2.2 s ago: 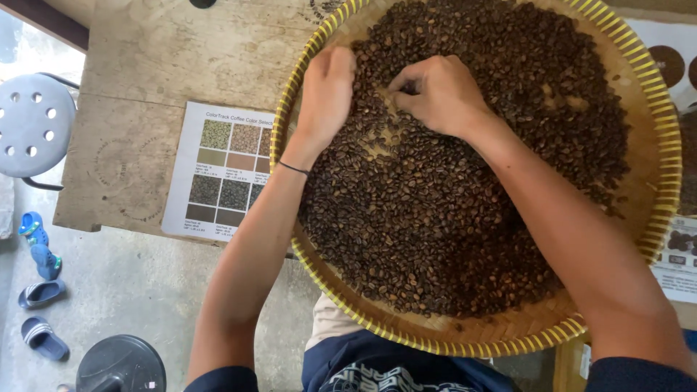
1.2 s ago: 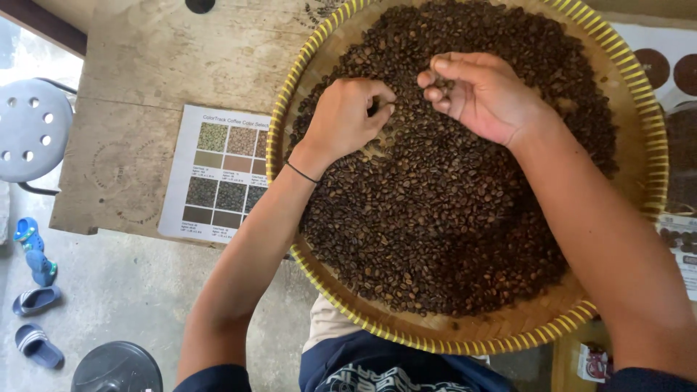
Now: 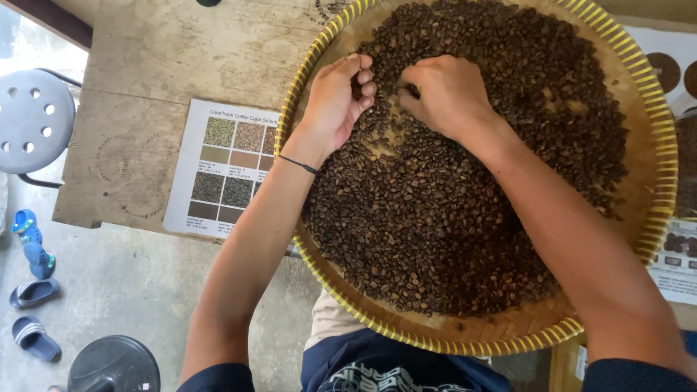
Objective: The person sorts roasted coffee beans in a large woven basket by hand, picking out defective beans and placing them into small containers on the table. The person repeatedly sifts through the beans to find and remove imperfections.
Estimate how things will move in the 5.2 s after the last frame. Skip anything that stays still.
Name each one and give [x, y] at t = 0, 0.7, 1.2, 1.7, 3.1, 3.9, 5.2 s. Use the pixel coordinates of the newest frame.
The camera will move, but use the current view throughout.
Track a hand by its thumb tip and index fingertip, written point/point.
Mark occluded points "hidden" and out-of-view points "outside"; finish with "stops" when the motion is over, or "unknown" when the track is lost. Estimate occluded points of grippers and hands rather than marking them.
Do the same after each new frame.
small handful of defective coffee beans: [357, 85] [439, 110] [503, 120] hidden hidden hidden hidden
left hand: [359, 60]/[369, 66] [407, 79]/[452, 82] [469, 74]/[538, 74] [669, 152]/[691, 105] [475, 164]/[480, 138] [423, 90]/[411, 38] [418, 92]/[419, 62]
right hand: [401, 95]/[406, 91] [472, 76]/[454, 75] [521, 83]/[502, 75] [537, 130]/[534, 117] [486, 114]/[478, 76] [468, 170]/[446, 166] [451, 60]/[439, 53]

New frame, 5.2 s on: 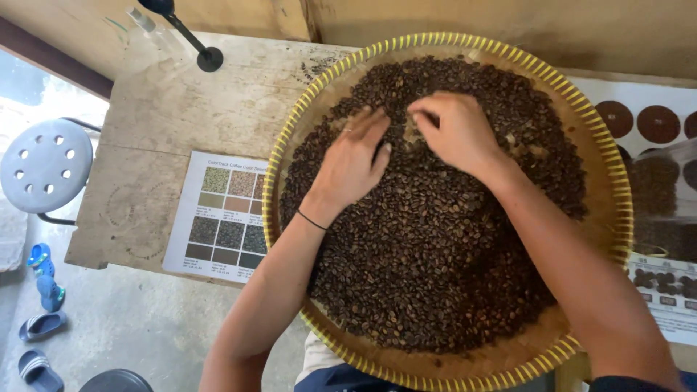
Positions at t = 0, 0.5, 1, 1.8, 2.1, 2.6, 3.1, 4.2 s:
left hand: [388, 148]/[388, 122] [381, 145]/[383, 137] [372, 135]/[372, 128] [362, 133]/[368, 124] [357, 135]/[368, 125] [380, 157]/[383, 154] [381, 156]/[385, 155] [396, 164]/[397, 161]
right hand: [416, 119]/[406, 113] [398, 92]/[398, 82] [391, 100]/[389, 90] [391, 110]/[390, 101] [398, 120]/[395, 111] [404, 135]/[400, 131] [411, 133]/[410, 133] [427, 148]/[445, 179]

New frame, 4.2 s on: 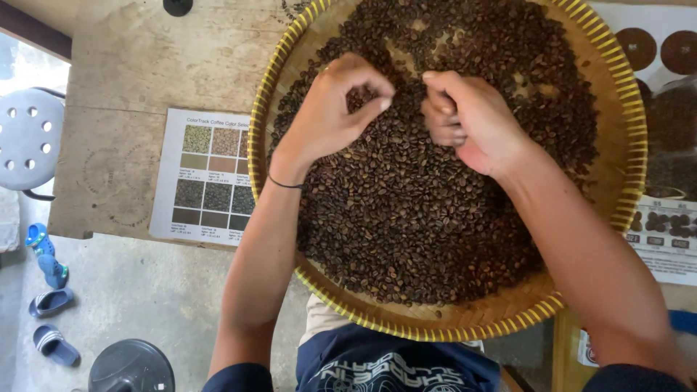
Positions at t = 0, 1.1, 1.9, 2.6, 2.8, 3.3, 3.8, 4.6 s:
left hand: [390, 102]/[391, 98] [397, 126]/[402, 115] [341, 93]/[353, 92] [344, 90]/[354, 89] [346, 90]/[357, 87] [347, 103]/[356, 103] [348, 144]/[355, 139] [390, 117]/[393, 116]
right hand: [425, 80]/[446, 115] [401, 100]/[393, 116] [344, 159]/[349, 156] [347, 157]/[353, 151] [349, 161]/[357, 153] [374, 121]/[372, 122] [427, 105]/[416, 117] [402, 97]/[397, 121]

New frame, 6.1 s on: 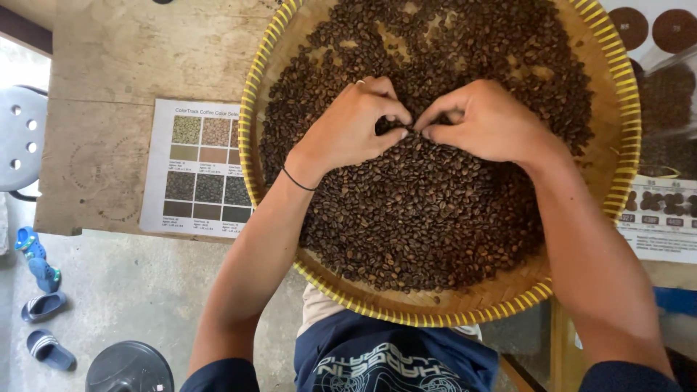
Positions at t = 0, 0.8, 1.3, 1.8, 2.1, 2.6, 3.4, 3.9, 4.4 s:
left hand: [406, 134]/[410, 126] [383, 137]/[398, 130] [400, 137]/[403, 133] [389, 134]/[393, 132] [363, 120]/[382, 123] [383, 155]/[392, 146] [387, 159]/[390, 160] [395, 114]/[393, 119] [355, 167]/[355, 157]
right hand: [427, 130]/[418, 132] [416, 132]/[414, 129] [418, 140]/[412, 129] [409, 139]/[405, 131] [403, 141]/[397, 126] [450, 91]/[446, 106] [422, 114]/[408, 129] [408, 108]/[420, 139] [389, 155]/[386, 156]

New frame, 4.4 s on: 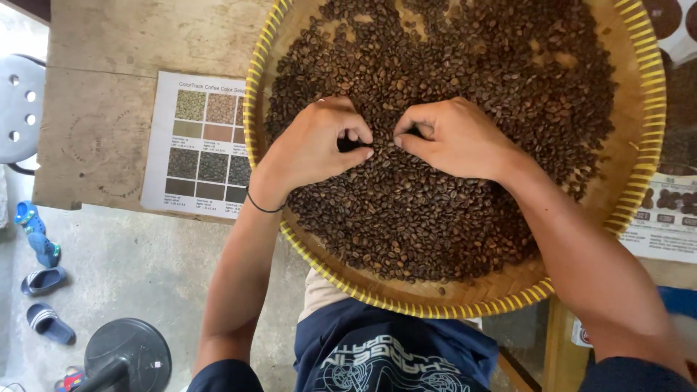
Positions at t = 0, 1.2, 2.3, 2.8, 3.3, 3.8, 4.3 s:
left hand: [368, 150]/[368, 140] [296, 131]/[313, 124] [355, 135]/[355, 138] [341, 132]/[341, 132] [346, 134]/[346, 132] [352, 138]/[351, 132] [355, 135]/[353, 128]
right hand: [404, 139]/[400, 141] [349, 179]/[343, 167] [381, 104]/[364, 130] [367, 150]/[357, 139] [393, 110]/[382, 116] [399, 113]/[382, 119] [401, 113]/[381, 117]

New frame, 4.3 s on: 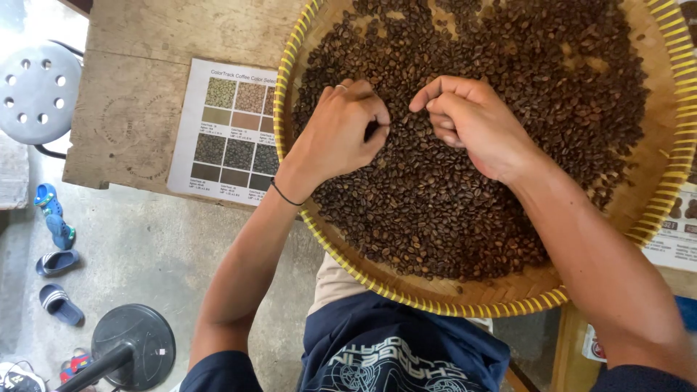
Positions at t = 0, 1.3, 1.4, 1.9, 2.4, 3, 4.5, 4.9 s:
small handful of defective coffee beans: hidden [479, 103] [486, 103] [487, 107] hidden hidden hidden [380, 57]
left hand: [384, 130]/[382, 122] [450, 75]/[462, 83] [481, 84]/[486, 71] [473, 76]/[486, 80] outside [365, 5]/[382, 26] [365, 3]/[365, 35] [383, 13]/[380, 50]
right hand: [433, 109]/[413, 111] [474, 60]/[464, 83] [483, 56]/[479, 77] [522, 59]/[486, 85] [429, 93]/[419, 79] [378, 102]/[378, 95] [391, 119]/[387, 113] [387, 68]/[389, 61]

